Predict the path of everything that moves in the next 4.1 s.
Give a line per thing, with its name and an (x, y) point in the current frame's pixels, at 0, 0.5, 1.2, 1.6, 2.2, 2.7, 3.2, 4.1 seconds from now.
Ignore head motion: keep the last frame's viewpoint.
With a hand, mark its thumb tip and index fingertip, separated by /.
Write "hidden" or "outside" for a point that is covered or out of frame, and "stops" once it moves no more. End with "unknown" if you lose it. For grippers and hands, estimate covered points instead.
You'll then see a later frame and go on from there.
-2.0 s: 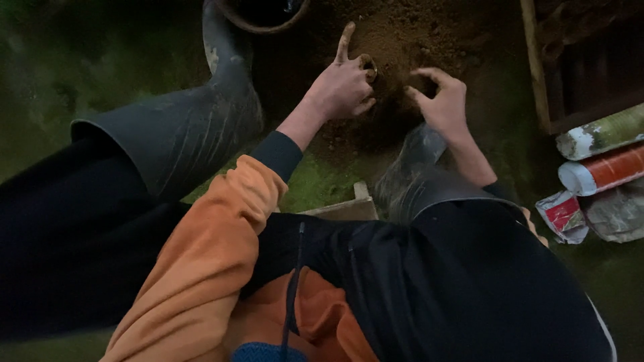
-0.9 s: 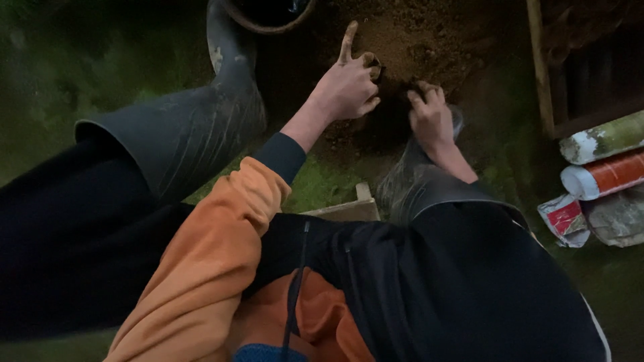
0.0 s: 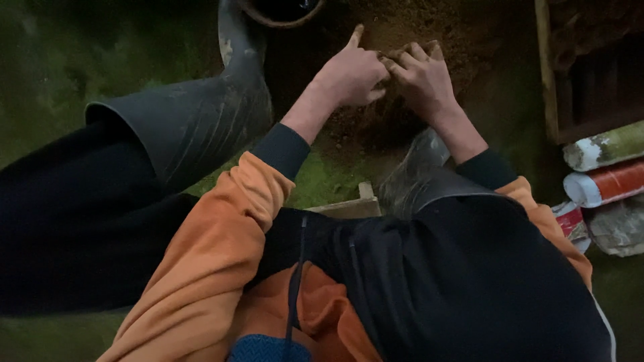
small soil-filled seedling tube: (385, 65) (381, 44) (321, 63) (307, 59) (344, 61) (361, 57) (289, 49) (362, 60)
left hand: (383, 85)/(370, 88) (386, 36)/(386, 26) (309, 40)/(326, 56) (294, 39)/(318, 43) (339, 36)/(356, 46) (360, 25)/(378, 40) (285, 26)/(297, 34) (361, 39)/(372, 46)
right hand: (394, 68)/(384, 55) (401, 61)/(401, 60) (341, 79)/(332, 66) (341, 115)/(328, 110) (349, 60)/(347, 47) (362, 77)/(355, 54) (361, 140)/(329, 128) (361, 70)/(360, 39)

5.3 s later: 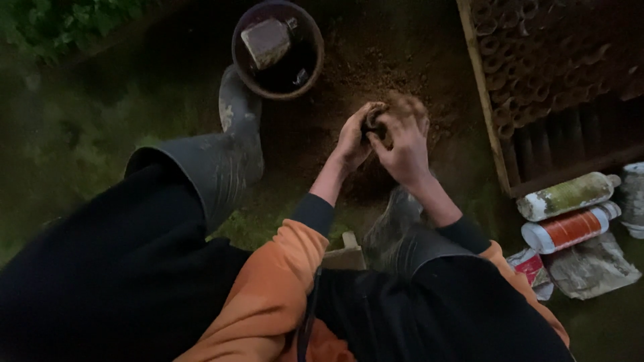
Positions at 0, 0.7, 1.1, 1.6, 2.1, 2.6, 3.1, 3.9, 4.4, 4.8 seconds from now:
small soil-filled seedling tube: (373, 123) (366, 121) (367, 117) (365, 116) (333, 117) (356, 123) (365, 120) (373, 120) (378, 116) (380, 116)
left hand: (367, 106)/(382, 104) (360, 98)/(374, 107) (362, 97)/(371, 107) (357, 97)/(372, 107) (331, 97)/(341, 100) (353, 108)/(365, 109) (362, 104)/(375, 102) (365, 105)/(378, 103) (374, 101)/(388, 102) (368, 99)/(383, 98)
right hand: (370, 130)/(379, 119) (360, 133)/(363, 111) (360, 133)/(364, 122) (359, 130)/(364, 116) (367, 154)/(360, 132) (371, 126)/(369, 109) (367, 131)/(371, 111) (375, 125)/(376, 117) (371, 127)/(376, 120) (377, 125)/(384, 115)

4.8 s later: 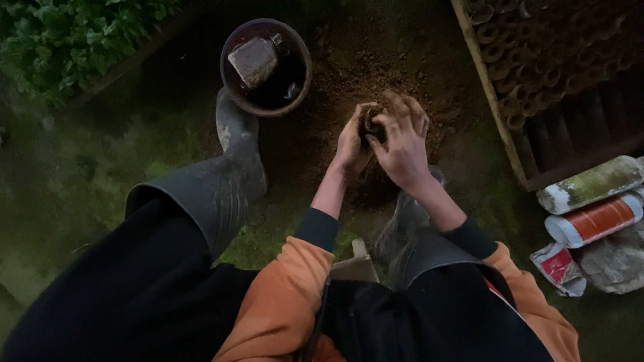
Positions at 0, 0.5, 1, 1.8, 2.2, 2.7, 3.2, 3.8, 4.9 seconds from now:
small soil-filled seedling tube: (372, 124) (370, 124) (369, 122) (373, 123) (370, 125) (362, 127) (351, 130) (337, 129) (356, 136)
left hand: (358, 108)/(375, 105) (361, 108)/(377, 108) (357, 106)/(375, 107) (364, 108)/(377, 109) (362, 102)/(377, 109) (357, 107)/(374, 113) (347, 110)/(361, 114) (329, 113)/(340, 116) (353, 118)/(365, 117)
right hand: (371, 133)/(376, 123) (366, 134)/(376, 127) (372, 137)/(377, 127) (374, 135)/(378, 132) (363, 141)/(365, 131) (358, 142)/(361, 122) (358, 143)/(358, 123) (383, 137)/(376, 130) (353, 147)/(352, 126)

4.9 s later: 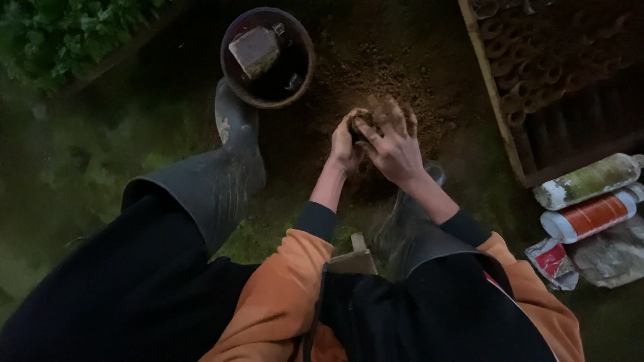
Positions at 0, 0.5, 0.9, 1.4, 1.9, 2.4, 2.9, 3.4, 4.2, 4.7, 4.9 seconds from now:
small soil-filled seedling tube: (358, 129) (355, 123) (336, 120) (353, 126) (357, 122) (358, 120) (362, 122) (359, 114) (459, 139) outside outside
left hand: (355, 111)/(368, 110) (345, 103)/(359, 108) (323, 107)/(339, 110) (348, 109)/(361, 114) (347, 105)/(361, 112) (352, 103)/(367, 105) (357, 107)/(369, 110) (346, 100)/(367, 101) (387, 129)/(383, 145) (377, 119)/(361, 133) (379, 123)/(359, 138)
right hand: (356, 140)/(356, 118) (367, 135)/(372, 108) (380, 143)/(368, 131) (362, 131)/(360, 113) (357, 136)/(354, 113) (359, 133)/(351, 115) (360, 132)/(357, 116) (358, 133)/(361, 113) (446, 143)/(449, 127) (641, 77)/outside (639, 69)/outside

